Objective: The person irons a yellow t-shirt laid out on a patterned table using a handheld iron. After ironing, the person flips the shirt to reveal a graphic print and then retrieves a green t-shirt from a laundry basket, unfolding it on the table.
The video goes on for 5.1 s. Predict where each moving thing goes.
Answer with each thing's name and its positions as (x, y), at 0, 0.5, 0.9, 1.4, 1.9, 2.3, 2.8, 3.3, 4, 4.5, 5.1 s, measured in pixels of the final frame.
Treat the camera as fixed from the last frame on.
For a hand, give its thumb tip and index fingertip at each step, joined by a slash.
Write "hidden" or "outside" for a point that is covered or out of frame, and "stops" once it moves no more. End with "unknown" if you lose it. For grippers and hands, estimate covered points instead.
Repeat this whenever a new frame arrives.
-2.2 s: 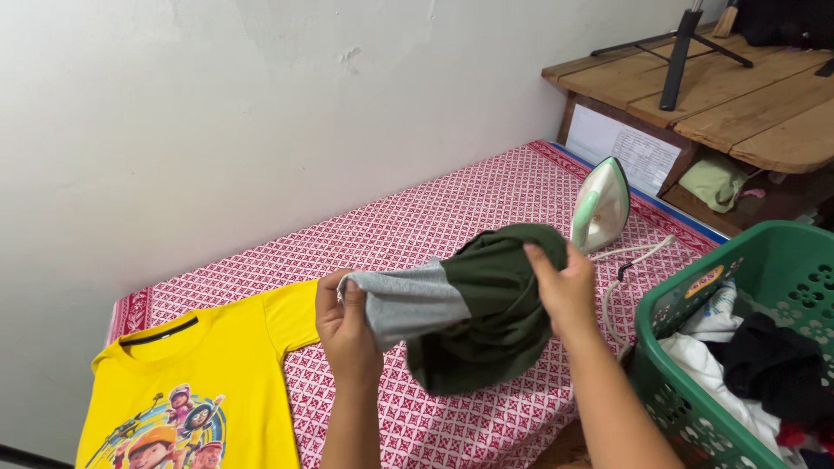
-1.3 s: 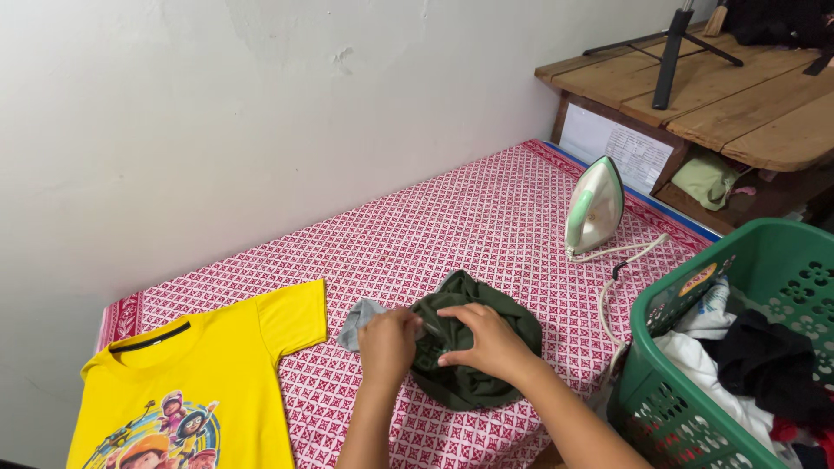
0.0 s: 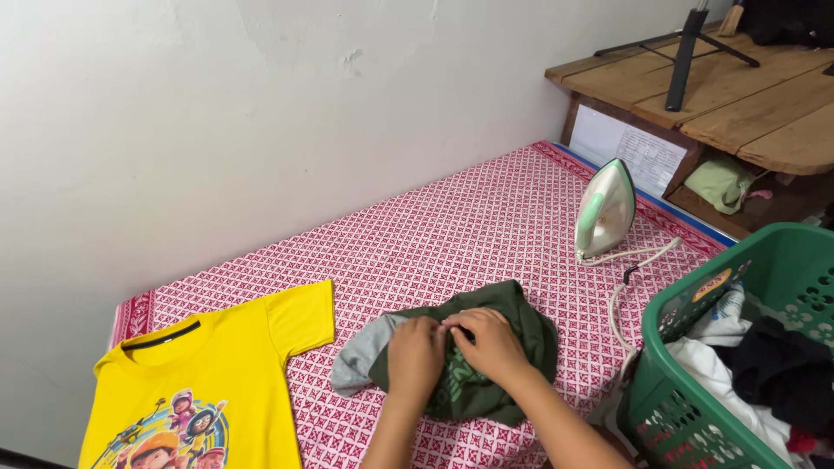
left hand: (442, 329)/(432, 329) (452, 336)/(443, 330) (458, 345)/(461, 336) (457, 330)/(454, 330) (427, 298)/(435, 319) (455, 312)/(449, 321) (458, 310)/(439, 318) (436, 305)/(431, 296) (459, 322)/(453, 322) (459, 319)/(428, 310) (459, 319)/(455, 316)
right hand: (455, 330)/(449, 319) (482, 333)/(473, 320) (483, 331)/(473, 321) (483, 331)/(474, 320) (481, 333)/(478, 319) (486, 329)/(479, 317) (492, 330)/(484, 322) (493, 332)/(474, 320) (494, 329)/(502, 301) (488, 325)/(483, 308) (496, 319)/(487, 308)

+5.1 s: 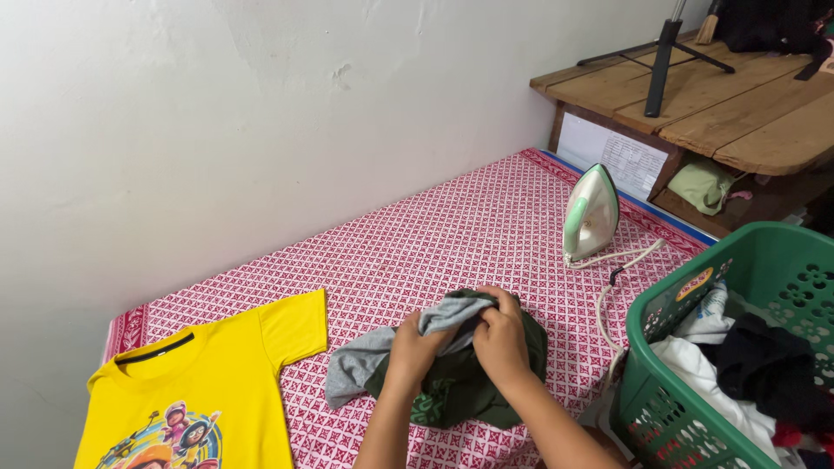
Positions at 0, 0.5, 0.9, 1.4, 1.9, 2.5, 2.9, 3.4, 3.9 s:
left hand: (447, 324)/(443, 321) (425, 308)/(435, 302) (435, 312)/(426, 299) (446, 314)/(424, 294) (446, 311)/(437, 295) (421, 319)/(430, 311) (401, 312)/(417, 313) (419, 326)/(408, 307) (448, 332)/(445, 313)
right hand: (483, 322)/(474, 312) (468, 321)/(469, 329) (451, 323)/(460, 323) (459, 304)/(466, 308) (452, 307)/(445, 309) (473, 307)/(471, 293) (468, 320)/(468, 328) (501, 303)/(498, 281) (457, 336)/(448, 311)

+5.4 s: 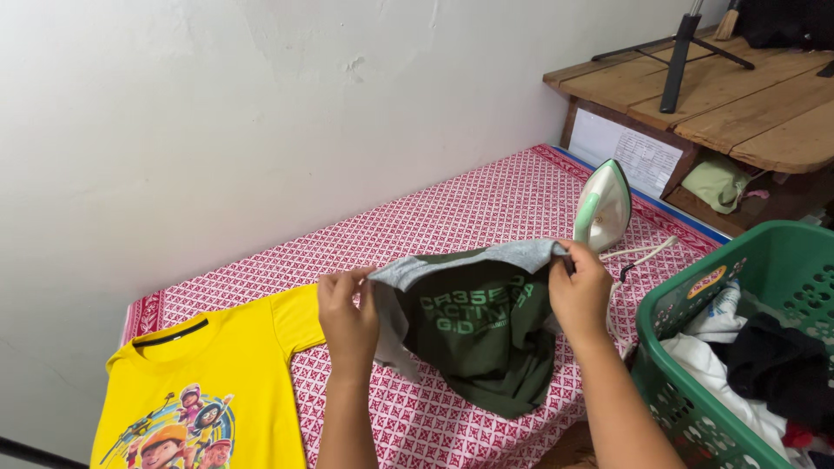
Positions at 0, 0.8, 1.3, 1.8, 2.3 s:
dark green t-shirt with gray sleeves: (473, 323) (463, 304) (430, 286) (424, 305) (425, 306)
left hand: (369, 281)/(366, 264) (329, 240)/(332, 223) (260, 220)/(265, 207) (428, 313)/(415, 293) (445, 364)/(443, 351)
right hand: (559, 254)/(558, 240) (542, 208)/(533, 197) (574, 165)/(570, 145) (451, 325)/(447, 271) (454, 368)/(446, 331)

